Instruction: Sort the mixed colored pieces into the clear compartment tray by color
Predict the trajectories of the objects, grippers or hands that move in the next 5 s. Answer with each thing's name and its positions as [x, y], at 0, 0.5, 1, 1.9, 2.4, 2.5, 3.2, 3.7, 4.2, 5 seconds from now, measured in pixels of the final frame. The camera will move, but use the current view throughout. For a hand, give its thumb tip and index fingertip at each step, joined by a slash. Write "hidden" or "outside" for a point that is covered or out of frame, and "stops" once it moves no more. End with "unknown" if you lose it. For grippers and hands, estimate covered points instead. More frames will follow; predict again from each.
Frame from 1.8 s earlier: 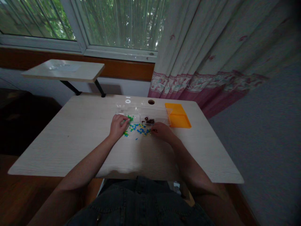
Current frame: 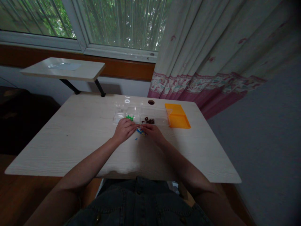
small green piece: [139, 126] [128, 119] [127, 117] hidden hidden hidden hidden hidden hidden hidden
small green piece: hidden hidden hidden hidden hidden hidden [150, 130] [147, 127] [141, 127] [128, 120]
left hand: [136, 129]/[139, 126] [128, 119]/[127, 119] [128, 118]/[127, 119] [128, 120]/[130, 117] [132, 124]/[134, 121] [132, 124]/[134, 121] [135, 127]/[138, 124] [139, 130]/[141, 127] [140, 130]/[141, 129] [129, 120]/[129, 120]
right hand: [140, 127]/[138, 128] [152, 131]/[150, 130] [152, 131]/[149, 131] [152, 131]/[150, 131] [151, 131]/[150, 132] [151, 131]/[150, 132] [151, 131]/[150, 132] [149, 128]/[147, 129] [143, 129]/[141, 129] [152, 130]/[150, 130]

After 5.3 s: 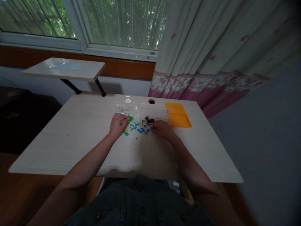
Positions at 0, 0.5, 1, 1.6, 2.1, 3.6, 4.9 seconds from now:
small green piece: hidden hidden [149, 126] [142, 126] [139, 126] [130, 119] hidden
left hand: [129, 119]/[129, 119] [128, 118]/[128, 117] [129, 120]/[131, 117] [140, 130]/[142, 125] [138, 129]/[139, 126] [130, 119]/[130, 120] [139, 131]/[140, 125]
right hand: [153, 129]/[151, 129] [152, 129]/[151, 130] [151, 126]/[150, 126] [142, 129]/[142, 129] [141, 128]/[139, 127] [143, 131]/[143, 131] [140, 128]/[140, 129]

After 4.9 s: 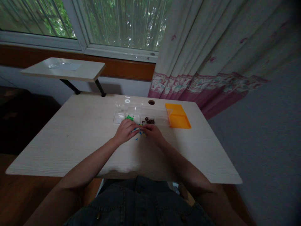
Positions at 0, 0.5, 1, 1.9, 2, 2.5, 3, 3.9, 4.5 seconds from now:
small green piece: [141, 127] [140, 127] [130, 120] hidden hidden hidden hidden hidden hidden
left hand: [138, 131]/[140, 126] [138, 130]/[139, 127] [130, 121]/[130, 123] [130, 121]/[130, 120] [130, 121]/[130, 120] [130, 122]/[130, 120] [130, 122]/[130, 120] [129, 119]/[129, 119] [139, 131]/[140, 126]
right hand: [140, 128]/[139, 130] [140, 128]/[138, 131] [150, 126]/[148, 126] [147, 129]/[144, 127] [147, 129]/[145, 128] [147, 130]/[146, 130] [145, 130]/[144, 130] [147, 127]/[145, 127] [142, 129]/[141, 129]

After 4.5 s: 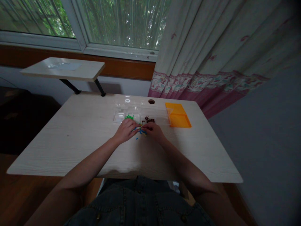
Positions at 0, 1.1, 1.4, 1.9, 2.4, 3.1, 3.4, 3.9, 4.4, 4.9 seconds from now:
small green piece: [141, 127] [130, 120] hidden hidden hidden hidden hidden hidden hidden hidden
left hand: [139, 131]/[141, 126] [130, 120]/[130, 120] [130, 120]/[130, 120] [130, 120]/[129, 119] [130, 120]/[130, 120] [130, 120]/[129, 119] [128, 118]/[127, 119] [127, 118]/[129, 117] [136, 127]/[138, 123] [138, 129]/[139, 126]

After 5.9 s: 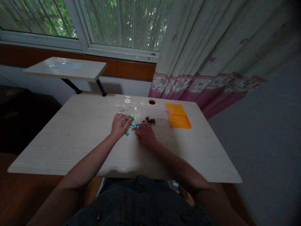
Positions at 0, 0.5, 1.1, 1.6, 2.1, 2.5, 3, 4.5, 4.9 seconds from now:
small green piece: hidden hidden [139, 131] [139, 129] [139, 128] [135, 123] [129, 119] hidden hidden
small green piece: hidden hidden hidden hidden hidden hidden [135, 133] [140, 128] [138, 128]
left hand: [131, 120]/[130, 120] [130, 120]/[130, 120] [131, 120]/[130, 119] [129, 119]/[130, 117] [137, 130]/[138, 127] [134, 124]/[134, 123] [129, 119]/[129, 119] [138, 130]/[140, 127] [137, 130]/[138, 129]
right hand: [137, 134]/[133, 129] [138, 133]/[136, 130] [140, 132]/[139, 132] [140, 130]/[139, 129] [140, 128]/[139, 128] [139, 130]/[138, 129] [136, 134]/[136, 135] [140, 128]/[139, 129] [140, 128]/[139, 128]

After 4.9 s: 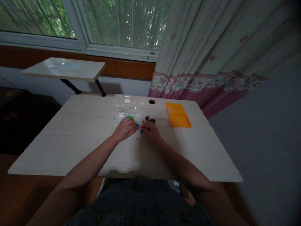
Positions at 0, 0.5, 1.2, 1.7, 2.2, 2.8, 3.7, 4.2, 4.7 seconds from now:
small green piece: [138, 127] [131, 120] hidden hidden hidden hidden hidden hidden hidden
left hand: [137, 130]/[137, 129] [131, 121]/[131, 120] [131, 121]/[132, 121] [131, 121]/[131, 121] [131, 121]/[131, 121] [129, 118]/[128, 118] [135, 127]/[138, 125] stops

